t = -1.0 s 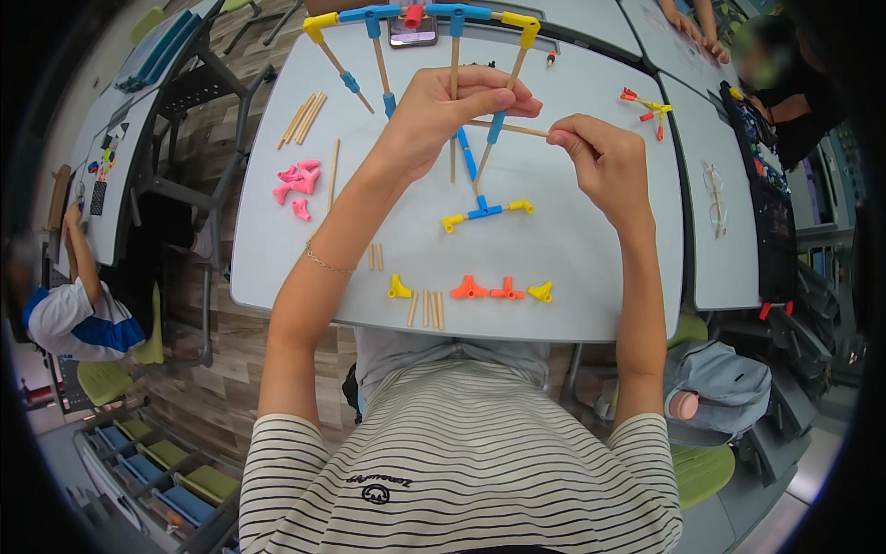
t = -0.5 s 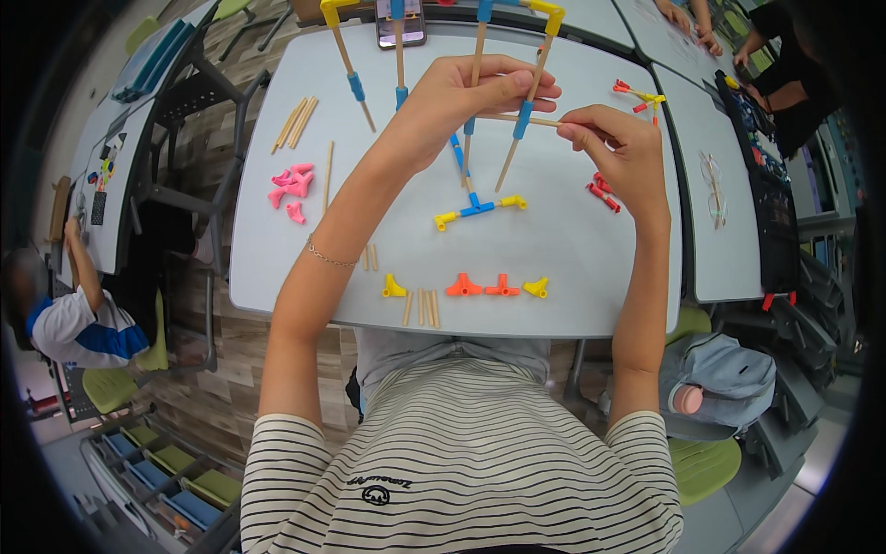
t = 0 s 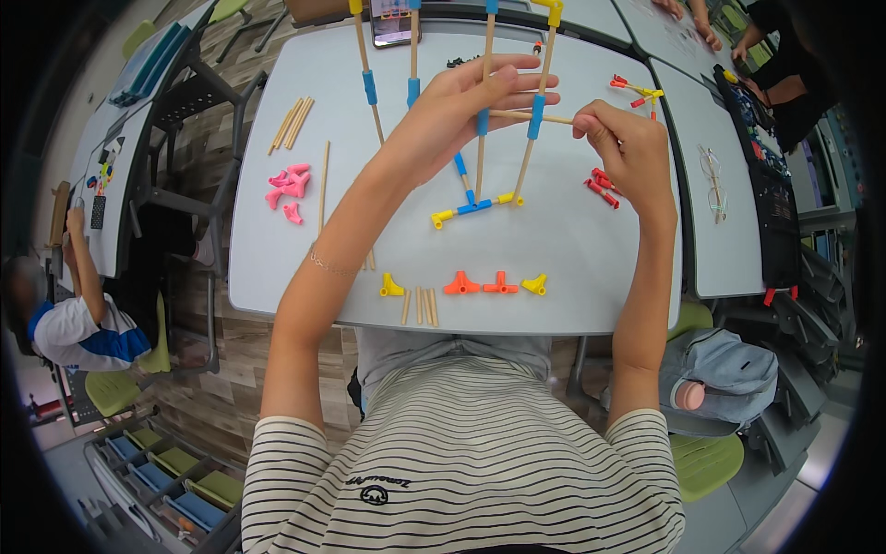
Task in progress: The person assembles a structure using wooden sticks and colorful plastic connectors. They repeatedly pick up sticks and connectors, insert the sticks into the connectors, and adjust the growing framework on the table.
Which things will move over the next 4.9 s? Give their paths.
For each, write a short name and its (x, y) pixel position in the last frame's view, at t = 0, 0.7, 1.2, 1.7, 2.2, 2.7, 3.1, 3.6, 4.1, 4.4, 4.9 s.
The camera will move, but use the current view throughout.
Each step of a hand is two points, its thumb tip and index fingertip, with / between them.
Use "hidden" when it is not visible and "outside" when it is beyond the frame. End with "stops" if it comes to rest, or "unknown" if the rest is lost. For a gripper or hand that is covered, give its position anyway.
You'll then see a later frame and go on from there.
stick frame with blue and yellow connectors: (450, 62) (454, 69) (443, 67) (442, 60) (439, 68) (432, 71) (433, 74) (425, 79) (429, 92) (437, 90) (445, 105)
wooden crossbar stick: (537, 118) (533, 126) (546, 111) (530, 119) (526, 117) (520, 119) (520, 121) (516, 124) (515, 125) (496, 130) (505, 127)
left hand: (513, 66)/(539, 68) (503, 98)/(521, 80) (485, 93)/(501, 84) (479, 95)/(499, 87) (469, 88)/(502, 87) (461, 87)/(494, 87) (465, 88)/(499, 92) (496, 110)/(503, 101) (505, 128)/(502, 120) (527, 138)/(523, 127) (496, 116)/(511, 104)
right hand: (577, 116)/(579, 129) (569, 126)/(568, 137) (595, 119)/(597, 126) (578, 127)/(586, 131) (572, 125)/(581, 122) (566, 128)/(576, 124) (567, 132)/(578, 127) (557, 129)/(569, 127) (560, 136)/(576, 130) (546, 138)/(564, 133) (563, 131)/(577, 127)

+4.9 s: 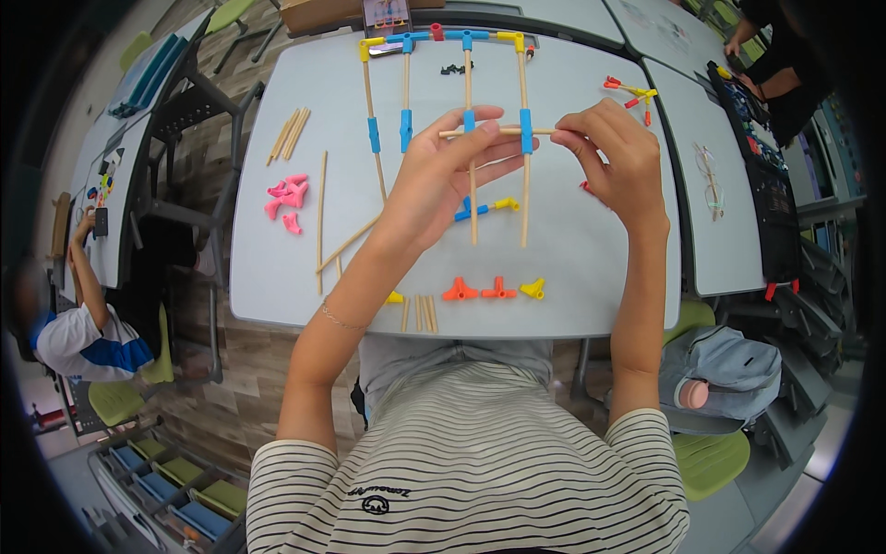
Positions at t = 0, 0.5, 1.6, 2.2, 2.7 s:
stick frame with blue and yellow connectors: (439, 111) (454, 136) stops
long wooden stick: (361, 233) (361, 233) (361, 233) (352, 273) (310, 255)
left hand: (488, 120)/(504, 108) (474, 215)/(462, 174) (288, 284)/(283, 283) (336, 288)/(330, 283) (341, 285)/(328, 283)
right hand: (557, 133)/(569, 129) (549, 140)/(559, 138) (547, 145)/(556, 148) (548, 146)/(556, 149) (553, 141)/(562, 144)

